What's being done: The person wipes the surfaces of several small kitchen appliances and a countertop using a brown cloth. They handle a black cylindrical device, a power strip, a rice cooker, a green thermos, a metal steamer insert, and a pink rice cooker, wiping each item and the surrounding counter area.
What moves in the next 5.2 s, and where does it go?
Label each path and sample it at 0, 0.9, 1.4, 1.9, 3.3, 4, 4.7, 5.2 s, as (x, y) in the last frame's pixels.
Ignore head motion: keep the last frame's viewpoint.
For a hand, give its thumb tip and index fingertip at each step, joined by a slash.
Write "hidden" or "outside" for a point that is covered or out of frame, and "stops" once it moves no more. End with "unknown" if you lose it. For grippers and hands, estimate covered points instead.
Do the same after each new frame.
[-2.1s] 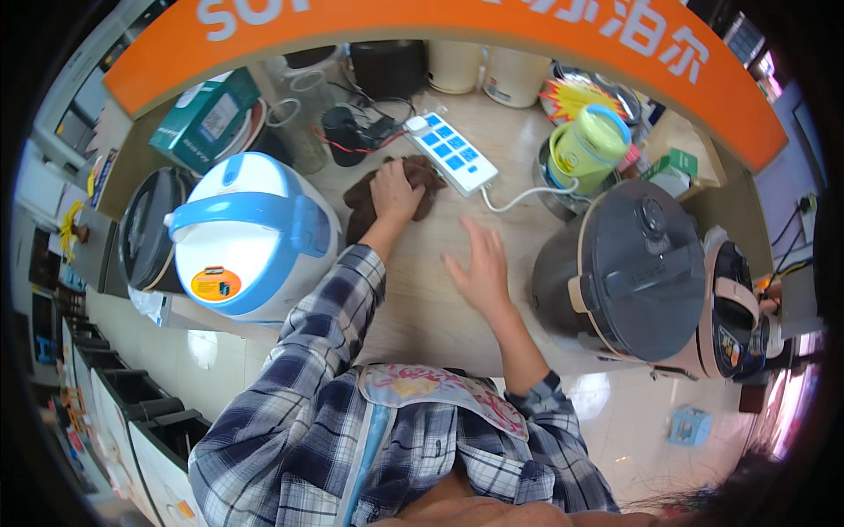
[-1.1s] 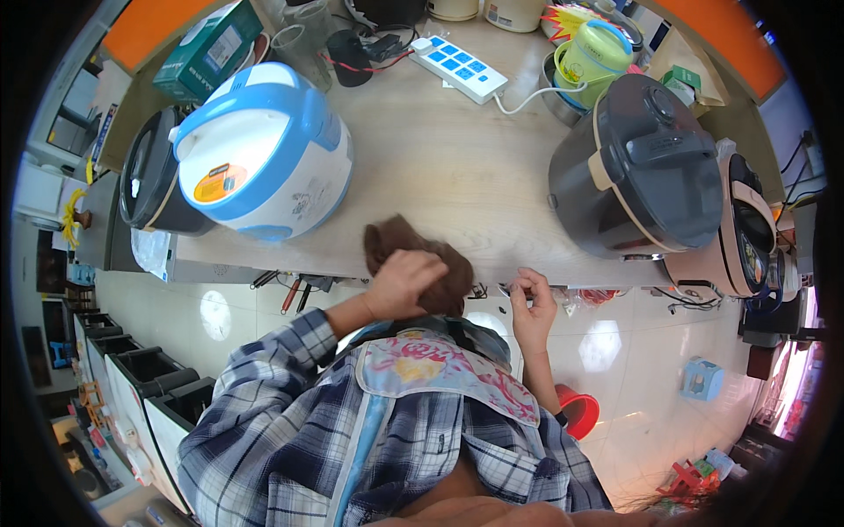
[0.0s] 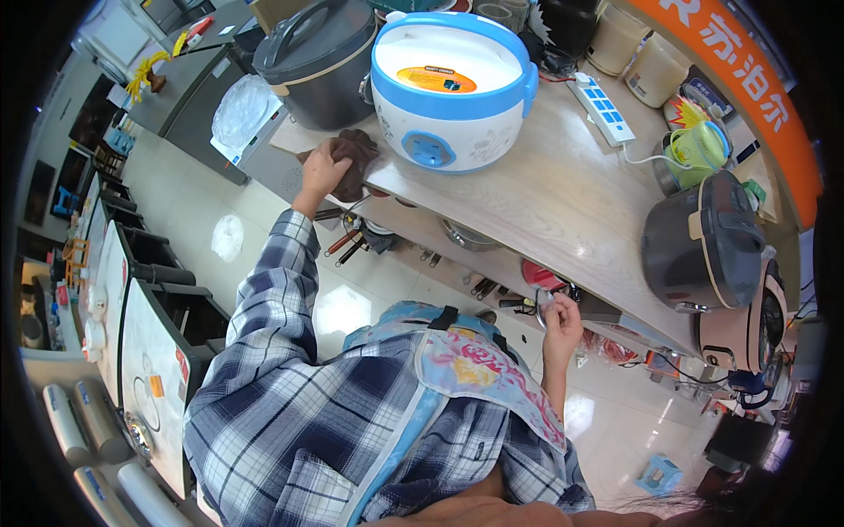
brown cloth: (346, 161) (621, 312) (581, 287) (363, 182) (231, 200) (301, 117) (297, 198) (567, 361)
left hand: (352, 163)/(346, 148) (614, 343)/(642, 320) (577, 327)/(600, 292) (364, 203)/(364, 170) (226, 203)/(226, 200) (307, 119)/(289, 113) (293, 191)/(295, 177) (532, 376)/(578, 344)
right hand: (549, 307)/(554, 297) (583, 375)/(589, 367) (582, 353)/(587, 344) (502, 272)/(529, 239) (289, 152)/(277, 161) (330, 154)/(316, 158) (455, 280)/(457, 266) (563, 345)/(562, 327)

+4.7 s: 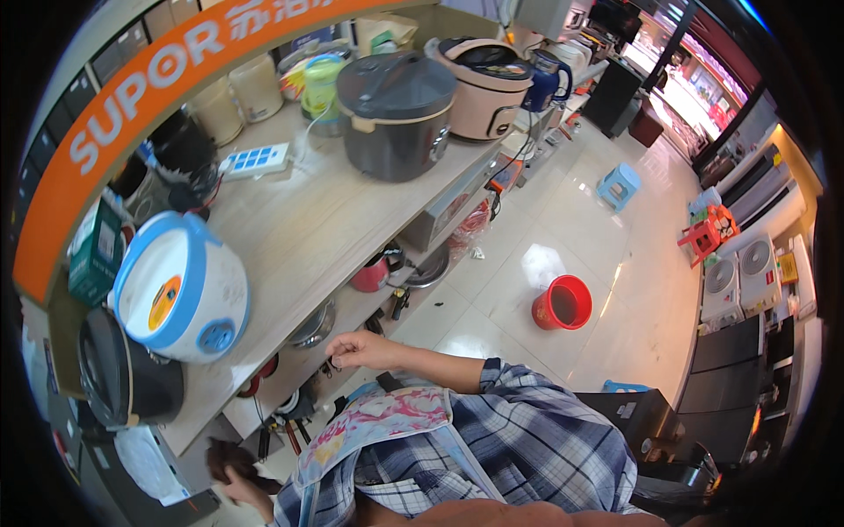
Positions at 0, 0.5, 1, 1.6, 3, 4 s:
brown cloth: (233, 464) (439, 280) (498, 248) (468, 117) (438, 193) (330, 94)
dark gray pressure cooker: (397, 113) (397, 113) (397, 113) (397, 113) (347, 144) (264, 191)
left hand: (226, 464)/(214, 456) (438, 318)/(420, 270) (338, 221)/(340, 222) (364, 106)/(339, 74) (326, 139)/(314, 111) (228, 212)/(207, 196)
right hand: (333, 362)/(324, 356) (425, 280)/(408, 278) (493, 239)/(496, 239) (480, 112)/(472, 104) (429, 177)/(425, 189) (328, 119)/(316, 112)

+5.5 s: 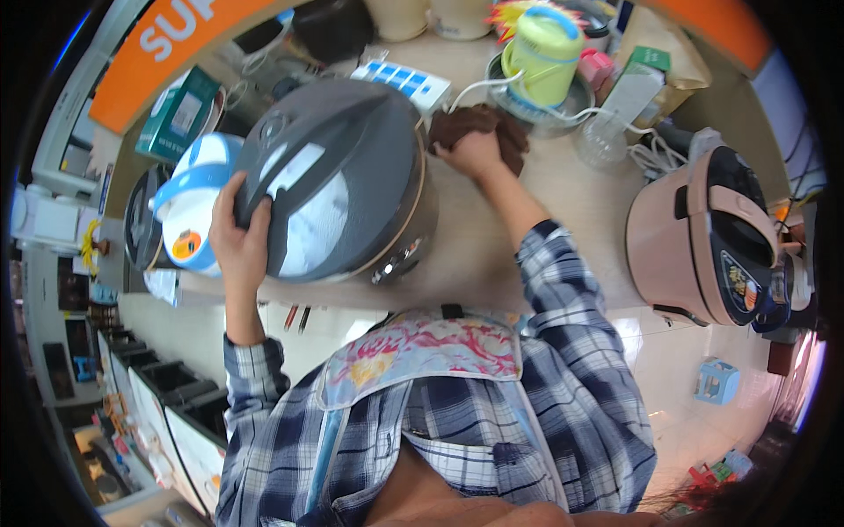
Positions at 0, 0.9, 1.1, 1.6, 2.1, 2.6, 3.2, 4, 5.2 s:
brown cloth: (480, 134) (471, 254) (494, 186) (581, 232) (457, 287) (511, 267) (577, 214) stops
left hand: (259, 205)/(240, 178) (251, 199)/(232, 175) (250, 195)/(231, 171) (257, 189)/(241, 164) (273, 185)/(256, 162) (270, 183)/(251, 157) (360, 252)/(350, 240) (516, 119)/(487, 99) (539, 26)/(514, 20)
right hand: (437, 148)/(441, 125) (440, 293)/(433, 260) (457, 216)/(461, 173) (548, 226)/(573, 205) (419, 314)/(429, 285) (471, 284)/(490, 257) (543, 220)/(556, 195) (540, 227)/(556, 196) (543, 235)/(554, 208)

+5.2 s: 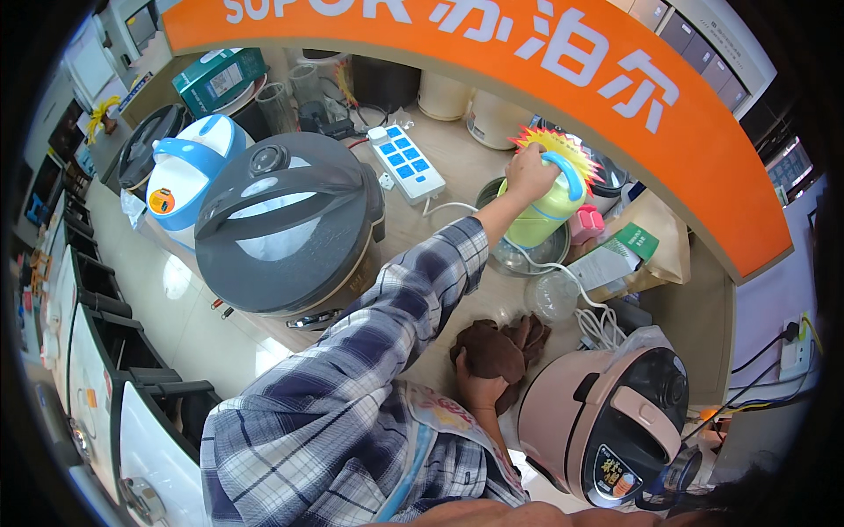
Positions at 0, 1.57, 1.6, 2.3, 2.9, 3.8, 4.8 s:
brown cloth: (498, 350) (517, 356) (519, 357) (476, 308) (488, 377) stops
green thermos with blue handle: (543, 200) (412, 325) (413, 325) (413, 322) (406, 327) (396, 335) (396, 335)
metal steamer insert: (522, 235) (522, 235) (522, 235) (522, 235) (522, 235) (505, 216) (479, 150)
left hand: (557, 165)/(539, 150) (403, 303)/(408, 273) (404, 304)/(409, 275) (403, 298)/(412, 271) (389, 308)/(403, 272) (476, 175)/(468, 167) (445, 133)/(439, 135)
right hand: (459, 353)/(481, 334) (514, 338)/(518, 328) (521, 344)/(524, 332) (480, 306)/(478, 288) (471, 376)/(480, 363) (462, 389)/(478, 372) (467, 384)/(481, 368)

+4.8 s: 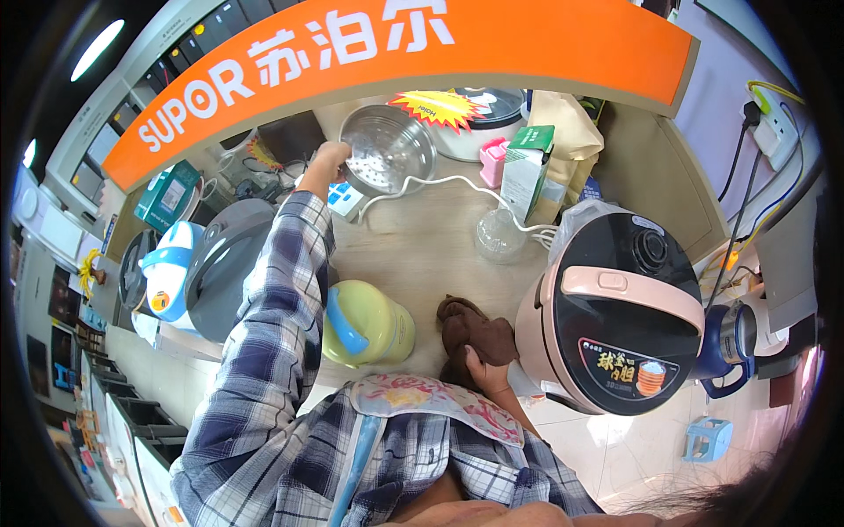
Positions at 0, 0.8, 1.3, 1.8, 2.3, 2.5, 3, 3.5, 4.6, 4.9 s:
brown cloth: (475, 337) (471, 336) (462, 375) (482, 517) (372, 422) (394, 425) (420, 429) (424, 462) (488, 490) (443, 506)
metal steamer insert: (388, 150) (353, 158) (360, 242) (328, 371) (362, 412) (382, 425) (420, 441) (464, 462) (464, 473) (456, 460)
left hand: (353, 152)/(351, 157) (306, 162)/(321, 172) (265, 266)/(300, 253) (247, 377)/(250, 320) (299, 417)/(283, 358) (307, 405)/(314, 354) (370, 432)/(373, 375) (422, 467)/(421, 416) (416, 456)/(440, 417) (421, 453)/(437, 426)
right hand: (463, 350)/(469, 330) (465, 340)/(469, 321) (451, 379)/(455, 362) (458, 508)/(493, 479) (324, 421)/(309, 406) (368, 451)/(356, 440) (443, 418)/(441, 398) (431, 446)/(432, 426) (539, 463)/(573, 416) (427, 475)/(400, 448)

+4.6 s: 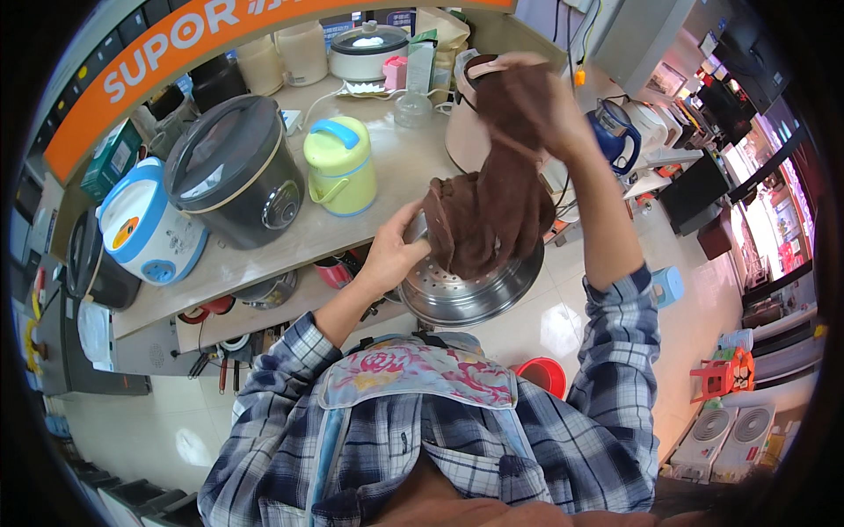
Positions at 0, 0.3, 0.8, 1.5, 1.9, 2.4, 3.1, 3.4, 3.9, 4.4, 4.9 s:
brown cloth: (498, 191) (476, 259) (473, 236) (555, 213) (516, 229) (424, 286) (504, 228) (508, 284) (485, 248) (458, 255) (480, 255)
metal steamer insert: (470, 263) (455, 264) (469, 196) (479, 244) (486, 215) (538, 237) (463, 227) (464, 239) (473, 240) (450, 234) (461, 262)
left hand: (424, 243)/(425, 203) (425, 251)/(425, 223) (439, 201)/(415, 146) (455, 225)/(453, 159) (460, 215)/(458, 165) (487, 258)/(480, 196) (438, 232)/(430, 180) (423, 203)/(414, 178) (441, 222)/(430, 193) (422, 204)/(417, 179) (451, 217)/(442, 206)
right hand: (508, 102)/(505, 78) (444, 238)/(413, 201) (491, 212)/(491, 200) (516, 211)/(518, 199) (535, 208)/(542, 191) (486, 232)/(479, 220) (513, 213)/(518, 199) (529, 245)/(530, 237) (484, 212)/(492, 195) (435, 285)/(425, 276) (465, 229)/(464, 219)

